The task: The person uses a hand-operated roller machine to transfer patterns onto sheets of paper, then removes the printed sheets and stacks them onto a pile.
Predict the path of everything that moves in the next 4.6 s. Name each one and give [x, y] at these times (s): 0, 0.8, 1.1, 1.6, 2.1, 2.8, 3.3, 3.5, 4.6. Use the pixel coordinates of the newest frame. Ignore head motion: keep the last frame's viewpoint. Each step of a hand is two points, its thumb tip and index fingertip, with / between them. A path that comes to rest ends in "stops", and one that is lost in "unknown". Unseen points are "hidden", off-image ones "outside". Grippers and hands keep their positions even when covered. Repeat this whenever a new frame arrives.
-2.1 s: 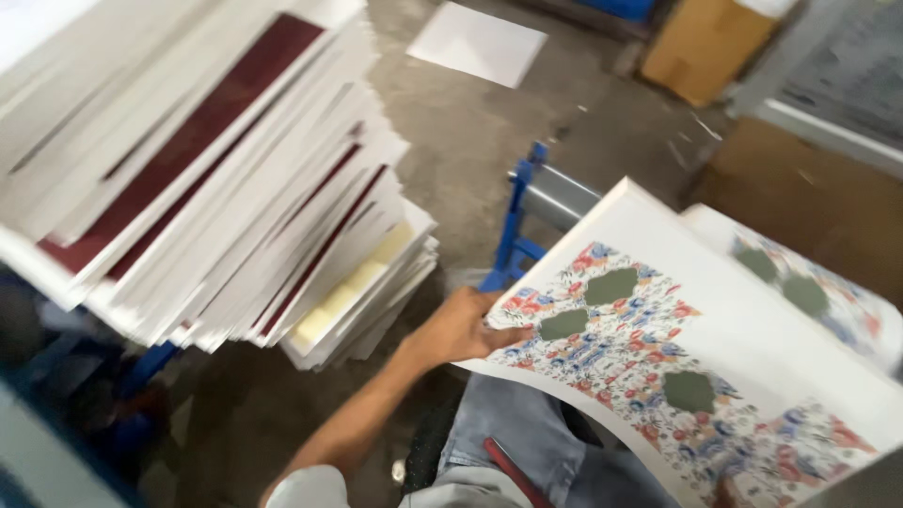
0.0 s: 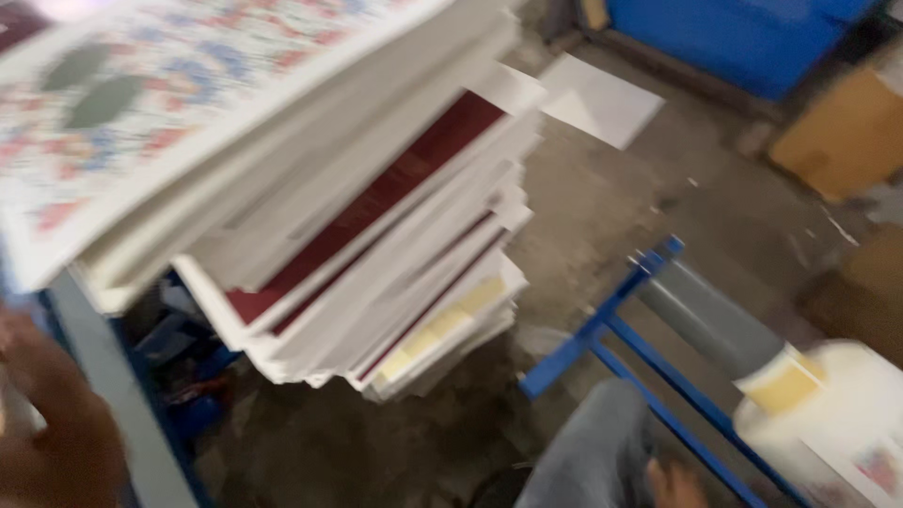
roll of floral printed paper on a grey roller: [840, 430] outside [876, 387] [807, 354] [805, 359] [819, 387] [853, 406] [854, 412] [854, 415]
left hand: [82, 321]/[89, 326] outside [895, 388]/outside [855, 361]/[877, 322] [865, 280]/[854, 266] [869, 411]/[899, 390] [877, 452]/[893, 435] [871, 463]/outside outside
right hand: [645, 444]/[659, 434] outside outside outside outside outside outside outside outside

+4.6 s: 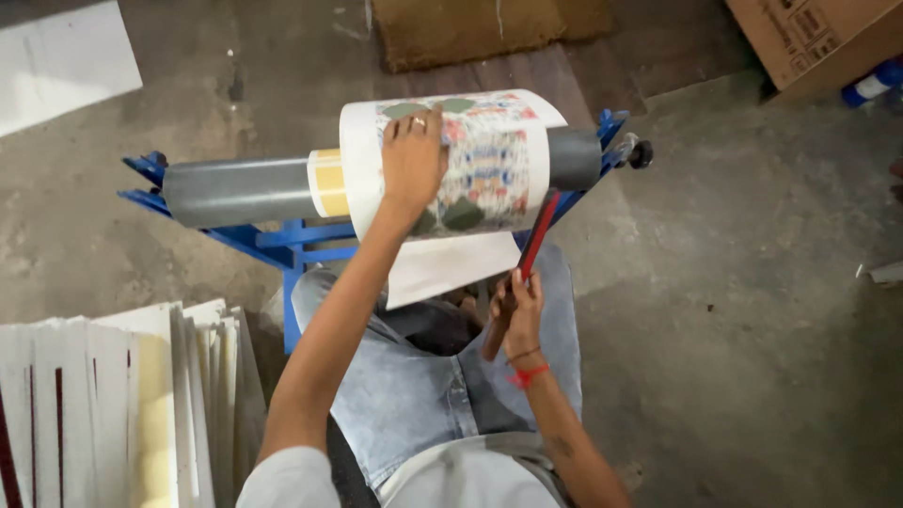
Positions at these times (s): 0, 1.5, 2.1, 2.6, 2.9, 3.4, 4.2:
red-bladed knife with wooden handle: [523, 272] [498, 278] [514, 253] [470, 253] [479, 270] [487, 281] [540, 235]
roll of floral printed paper on a grey roller: [449, 167] [449, 170] [447, 164] [454, 163] [444, 151] [475, 169] [441, 170]
bundle of floral printed sheets: [466, 103] [458, 105] [455, 127] [463, 118] [443, 137] [466, 129] [446, 127]
left hand: [442, 146]/[435, 110] [427, 127]/[429, 104] [429, 179]/[434, 137] [431, 164]/[438, 122] [438, 217]/[428, 163] [438, 150]/[437, 118] [423, 170]/[422, 127]
right hand: [516, 270]/[513, 275] [490, 278]/[487, 286] [508, 249]/[500, 258] [470, 235]/[466, 243] [467, 260]/[470, 269] [478, 278]/[482, 291] [537, 229]/[526, 238]

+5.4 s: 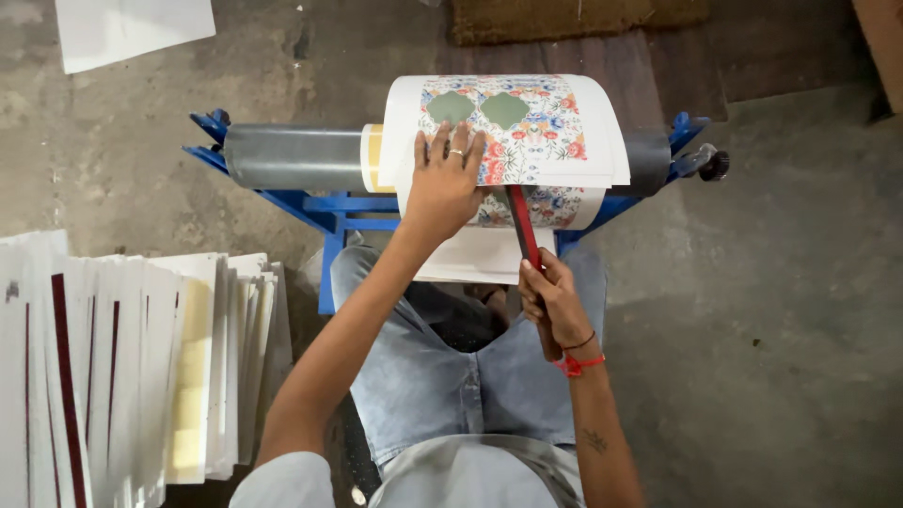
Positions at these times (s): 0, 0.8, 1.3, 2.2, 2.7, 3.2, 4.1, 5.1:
red-bladed knife with wooden handle: [532, 261] [561, 270] [508, 258] [531, 296] [572, 267] [611, 147] [574, 230] [565, 237]
roll of floral printed paper on a grey roller: [501, 158] [501, 143] [503, 151] [489, 143] [491, 167] [492, 151] stops
bundle of floral printed sheets: [508, 127] [524, 93] [514, 118] [499, 53] [514, 107] [516, 81] [512, 88] [506, 77]
left hand: [490, 187]/[477, 132] [486, 138]/[490, 94] [478, 147]/[489, 117] [468, 85]/[466, 67] [481, 154]/[481, 113] [479, 138]/[483, 95] [483, 120]/[485, 79] [479, 101]/[478, 81]
right hand: [523, 262]/[525, 272] [556, 267]/[548, 279] [509, 244]/[503, 250] [528, 297]/[523, 312] [567, 260]/[558, 270] [607, 146]/[591, 143] [572, 222]/[559, 228] [547, 232]/[542, 248]

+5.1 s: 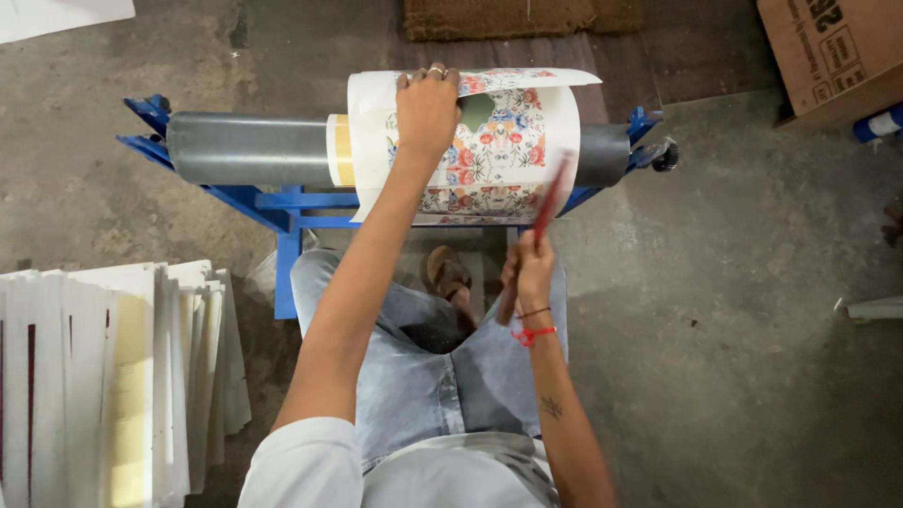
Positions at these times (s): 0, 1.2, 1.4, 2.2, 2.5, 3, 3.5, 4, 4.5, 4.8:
red-bladed knife with wooden handle: [536, 237] [488, 242] [544, 238] [525, 264] [522, 240] [546, 234] [512, 229] [539, 247] [533, 281] [547, 256]
roll of floral printed paper on a grey roller: [464, 150] [490, 152] [482, 153] [487, 176] [486, 183] [487, 176] [477, 159] [476, 165] [467, 153] [468, 171]
bundle of floral printed sheets: [477, 80] [493, 85] [488, 88] [518, 122] [511, 147] [495, 144] [489, 104] [494, 112] [483, 85] [481, 115]
left hand: [450, 104]/[449, 84] [470, 104]/[469, 89] [464, 100]/[466, 89] [487, 177]/[492, 135] [472, 220]/[471, 174] [454, 200]/[462, 168] [454, 146]/[454, 99] [464, 161]/[456, 113] [445, 110]/[441, 84] [449, 168]/[448, 121]
right hand: [519, 233]/[514, 248] [478, 245]/[472, 221] [530, 249]/[549, 227] [569, 254]/[523, 246] [522, 203]/[522, 204] [549, 208]/[539, 213] [529, 204]/[503, 215] [542, 229]/[527, 255] [548, 257]/[523, 273] [570, 242]/[540, 249]

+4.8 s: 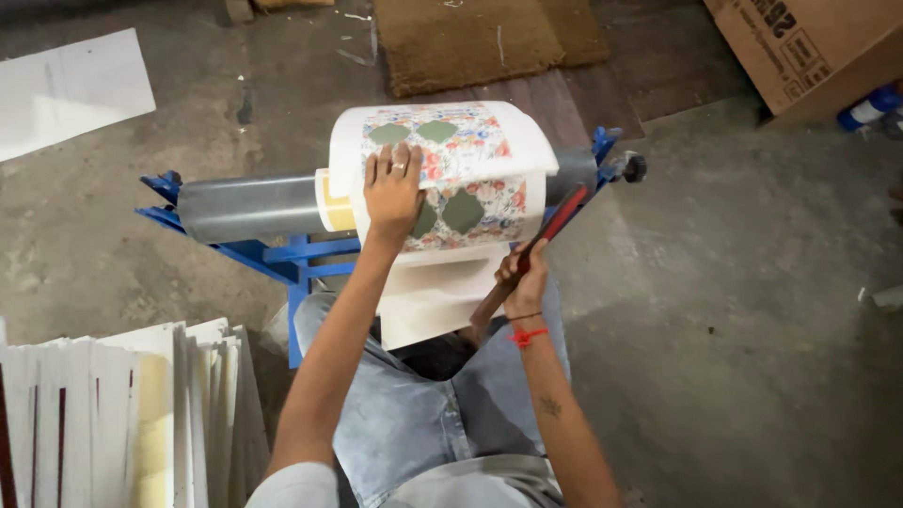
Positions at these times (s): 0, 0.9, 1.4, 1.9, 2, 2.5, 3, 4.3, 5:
red-bladed knife with wooden handle: [528, 258] [456, 258] [491, 274] [497, 308] [494, 306] [525, 262] [527, 233] [491, 294] [489, 234]
roll of floral printed paper on a grey roller: [440, 189] [448, 171] [445, 177] [451, 176] [446, 160] [449, 178] [450, 173] [459, 158] [445, 161]
bundle of floral printed sheets: [444, 138] [448, 124] [447, 148] [449, 116] [443, 78] [449, 129] [449, 115] [441, 69] [437, 74]
left hand: [423, 189]/[415, 147] [418, 164]/[419, 126] [435, 234]/[418, 171] [421, 140]/[415, 115] [412, 112]/[408, 100] [425, 168]/[420, 129] [430, 160]/[423, 122] [415, 97]/[413, 97] [410, 101]/[407, 99]
right hand: [546, 242]/[520, 253] [465, 230]/[453, 249] [488, 236]/[483, 266] [496, 279]/[489, 306] [496, 282]/[489, 308] [537, 243]/[517, 262] [539, 216]/[519, 233] [495, 280]/[490, 307] [499, 222]/[484, 230]

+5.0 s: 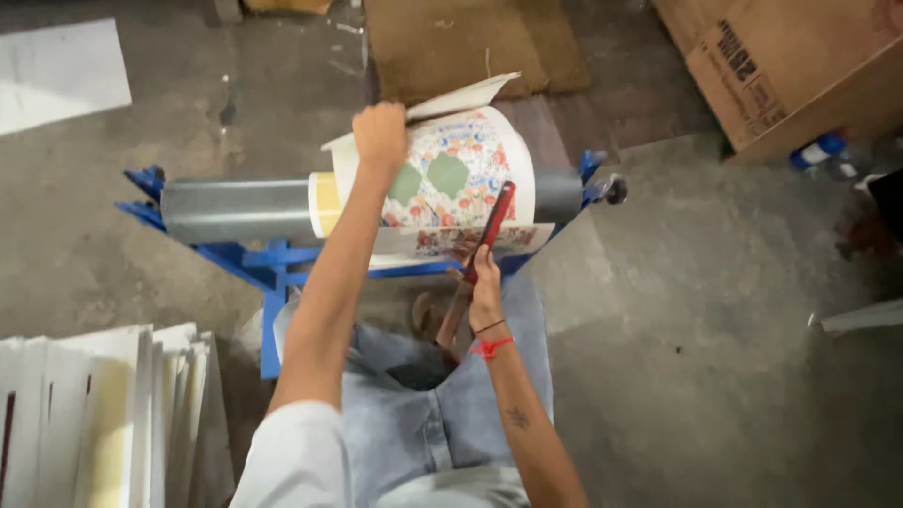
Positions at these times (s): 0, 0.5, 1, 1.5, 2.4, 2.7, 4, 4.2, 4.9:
red-bladed knife with wooden handle: [476, 264] [513, 239] [584, 265] [557, 302] [481, 269] [411, 306] [479, 504] outside outside
roll of floral printed paper on a grey roller: [435, 190] [440, 209] [443, 213] [438, 213] [440, 206] [447, 212] [426, 223] [439, 212] [448, 199]
bundle of floral printed sheets: [430, 107] [430, 148] [436, 149] [432, 148] [434, 145] [442, 151] [421, 180] [412, 218] [429, 314]
left hand: [402, 131]/[400, 130] [420, 186]/[410, 163] [413, 161]/[407, 158] [408, 161]/[406, 159] [414, 166]/[409, 156] [415, 170]/[413, 163] [410, 260]/[412, 261] [416, 351]/[415, 345] [342, 383]/[331, 348]
right hand: [486, 253]/[470, 260] [518, 233]/[500, 227] [590, 259]/[566, 265] [559, 293]/[548, 320] [492, 233]/[479, 254] [404, 281]/[408, 308] [497, 478]/[484, 465] [562, 347]/[517, 354] [542, 442]/[529, 405]

